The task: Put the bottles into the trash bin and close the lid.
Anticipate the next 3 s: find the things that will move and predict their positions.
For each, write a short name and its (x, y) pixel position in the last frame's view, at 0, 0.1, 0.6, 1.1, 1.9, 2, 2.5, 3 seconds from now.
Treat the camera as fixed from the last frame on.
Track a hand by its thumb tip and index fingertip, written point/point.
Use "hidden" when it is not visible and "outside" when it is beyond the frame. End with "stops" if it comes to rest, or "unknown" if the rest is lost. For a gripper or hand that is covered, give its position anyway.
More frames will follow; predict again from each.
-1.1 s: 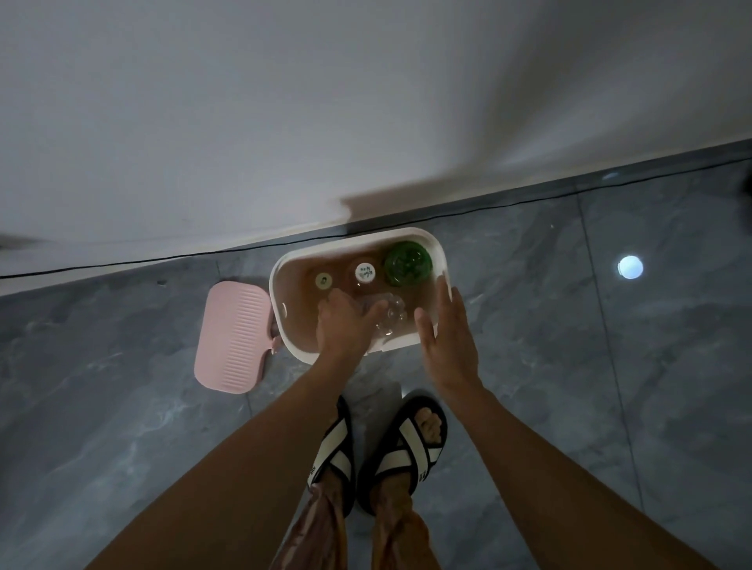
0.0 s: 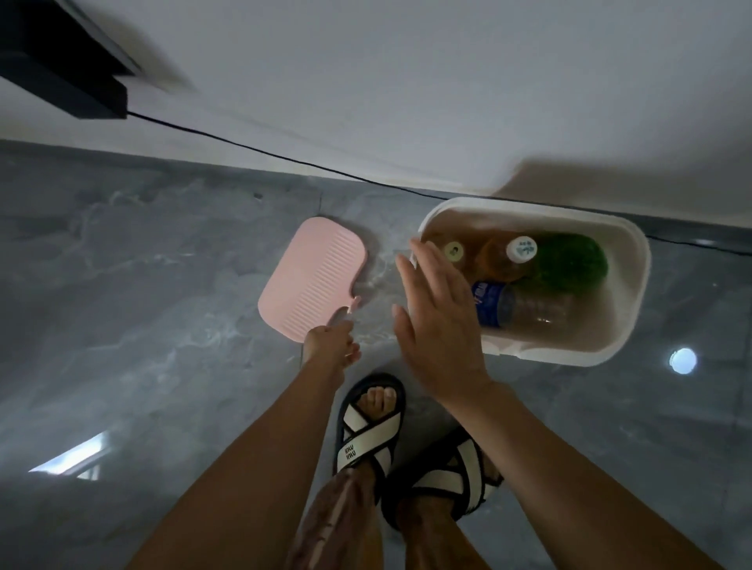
pink ribbed bin lid: (311, 280) (311, 280) (310, 278) (286, 308) (507, 285) (509, 284) (507, 281) (502, 280)
left hand: (354, 322)/(352, 322) (360, 306)/(359, 312) (357, 300)/(351, 296) (338, 373)/(330, 388) (526, 362)/(492, 364) (530, 354)/(493, 358) (533, 355)/(490, 360) (507, 357)/(499, 363)
right hand: (405, 299)/(405, 257) (403, 294)/(404, 254) (406, 294)/(404, 251) (576, 347)/(624, 306) (650, 336)/(632, 320) (651, 336)/(627, 321) (647, 339)/(638, 319) (633, 341)/(626, 322)

